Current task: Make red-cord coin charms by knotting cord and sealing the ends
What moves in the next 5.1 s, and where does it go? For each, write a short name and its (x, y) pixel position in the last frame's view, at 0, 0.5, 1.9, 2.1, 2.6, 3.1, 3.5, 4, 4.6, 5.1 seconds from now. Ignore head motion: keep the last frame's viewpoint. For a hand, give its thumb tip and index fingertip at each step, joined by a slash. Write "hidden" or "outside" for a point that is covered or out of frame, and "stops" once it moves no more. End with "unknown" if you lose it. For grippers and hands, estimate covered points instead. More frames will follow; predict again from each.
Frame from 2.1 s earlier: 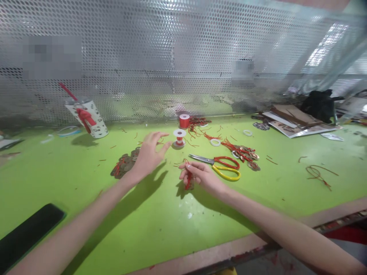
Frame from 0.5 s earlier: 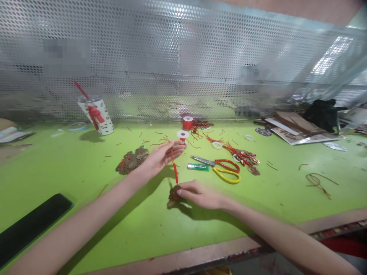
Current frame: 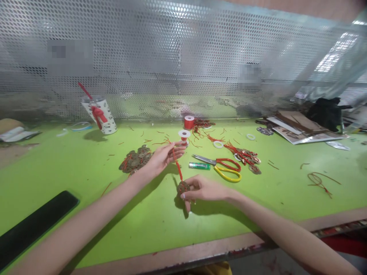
coin charm with red cord: (182, 182) (184, 182) (192, 185) (189, 186) (191, 185) (184, 188) (177, 187) stops
left hand: (175, 143)/(183, 142) (179, 149)/(184, 150) (187, 158)/(195, 164) (195, 181)/(194, 173) (195, 192)/(194, 188) (182, 193)/(183, 196) (187, 169)/(188, 164) (193, 157)/(192, 161) (193, 161)/(193, 157) (191, 159)/(189, 158)
right hand: (180, 198)/(182, 203) (184, 186)/(193, 199) (185, 166)/(186, 168) (189, 162)/(191, 164) (197, 154)/(198, 158) (194, 156)/(197, 159) (190, 160)/(192, 162) (211, 162)/(211, 160) (224, 169)/(227, 169) (219, 179)/(219, 183)

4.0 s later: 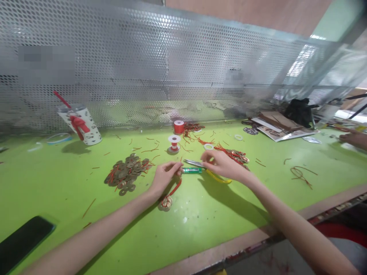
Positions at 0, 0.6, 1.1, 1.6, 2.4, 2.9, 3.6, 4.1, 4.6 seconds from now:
scissors with red and yellow handles: (208, 170) (208, 165) (206, 168) (205, 176) (197, 175) (198, 175) (198, 175) (199, 174) (211, 166)
left hand: (184, 163)/(184, 167) (185, 167)/(185, 163) (182, 165)/(181, 164) (182, 164)/(177, 162) (185, 168)/(175, 168) (184, 168)/(175, 168) (184, 168)/(175, 168) (184, 167)/(175, 168) (187, 170)/(179, 170)
right hand: (203, 167)/(202, 165) (216, 173)/(219, 171) (211, 184)/(212, 187) (211, 189)/(220, 194) (201, 186)/(206, 193) (202, 184)/(206, 193) (200, 184)/(208, 195) (202, 183)/(213, 189) (215, 168)/(220, 168)

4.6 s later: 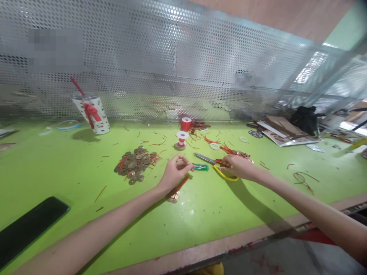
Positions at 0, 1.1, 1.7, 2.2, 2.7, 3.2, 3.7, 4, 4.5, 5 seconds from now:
green lighter: (200, 167) (199, 161) (202, 165) (202, 162) (201, 159) (203, 163) (196, 164) (194, 166) stops
left hand: (195, 165)/(187, 165) (189, 166)/(186, 163) (191, 169)/(188, 165) (189, 166)/(188, 168) (188, 165)/(187, 169) (188, 166)/(188, 170) stops
right hand: (220, 166)/(224, 166) (195, 159)/(195, 165) (191, 167)/(190, 168) unknown

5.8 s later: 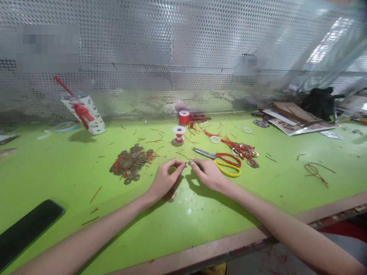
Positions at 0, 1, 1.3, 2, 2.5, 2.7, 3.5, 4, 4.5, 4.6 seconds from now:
green lighter: (190, 163) (190, 163) (198, 155) (205, 159) (202, 160) (201, 159) (204, 162) (202, 165) stops
right hand: (189, 163)/(196, 172) (189, 163)/(195, 172) (192, 156)/(197, 166) (194, 158)/(193, 162) (189, 158)/(188, 163) (187, 158)/(188, 163) (188, 159)/(186, 161) (187, 165)/(186, 166) (187, 166)/(187, 160) (187, 166)/(188, 159)

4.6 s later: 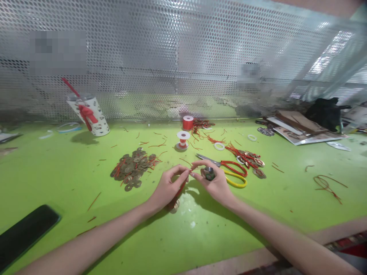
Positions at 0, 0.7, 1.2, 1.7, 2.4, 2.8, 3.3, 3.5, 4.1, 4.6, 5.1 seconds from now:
coin charm with red cord: (176, 199) (176, 200) (176, 200) (175, 201) (176, 201) (175, 202) (176, 197) (173, 202) (171, 209) (173, 209) (177, 192)
green lighter: (208, 173) (212, 174) (212, 171) (211, 169) (212, 169) (209, 171) (198, 166) (195, 172) (196, 176) (196, 177) (192, 173)
left hand: (190, 172)/(191, 176) (191, 173)/(192, 178) (191, 172)/(191, 177) (192, 174)/(191, 180) (192, 174)/(192, 180) (193, 175)/(194, 180) (185, 165)/(185, 168) (189, 170)/(189, 174) (195, 179)/(194, 182) (199, 182)/(198, 189) (192, 163)/(196, 168)
right hand: (192, 174)/(192, 167) (194, 173)/(195, 163) (195, 171)/(195, 159) (197, 168)/(194, 161) (197, 168)/(195, 162) (196, 172)/(193, 162) (194, 171)/(196, 163) (195, 169)/(194, 171) (196, 172)/(196, 181) (196, 169)/(196, 179) (191, 173)/(184, 172)

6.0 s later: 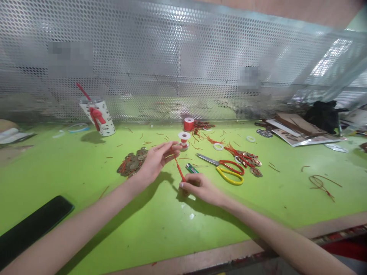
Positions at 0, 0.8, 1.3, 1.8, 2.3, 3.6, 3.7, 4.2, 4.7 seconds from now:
coin charm with red cord: (183, 179) (189, 175) (186, 178) (186, 174) (183, 169) (203, 166) (204, 166) (230, 167) (245, 162)
left hand: (172, 143)/(178, 143) (185, 156)/(186, 155) (177, 152)/(175, 151) (169, 145)/(173, 147) (170, 142)/(171, 142) (202, 126)/(208, 127) (202, 124)/(208, 125) (214, 142)/(213, 139) (228, 145)/(230, 147)
right hand: (179, 185)/(183, 193) (184, 178)/(188, 186) (183, 183)/(186, 192) (186, 177)/(182, 180) (191, 177)/(183, 167) (217, 146)/(198, 169) (217, 149)/(202, 169) (234, 172)/(232, 166) (251, 167)/(250, 169)

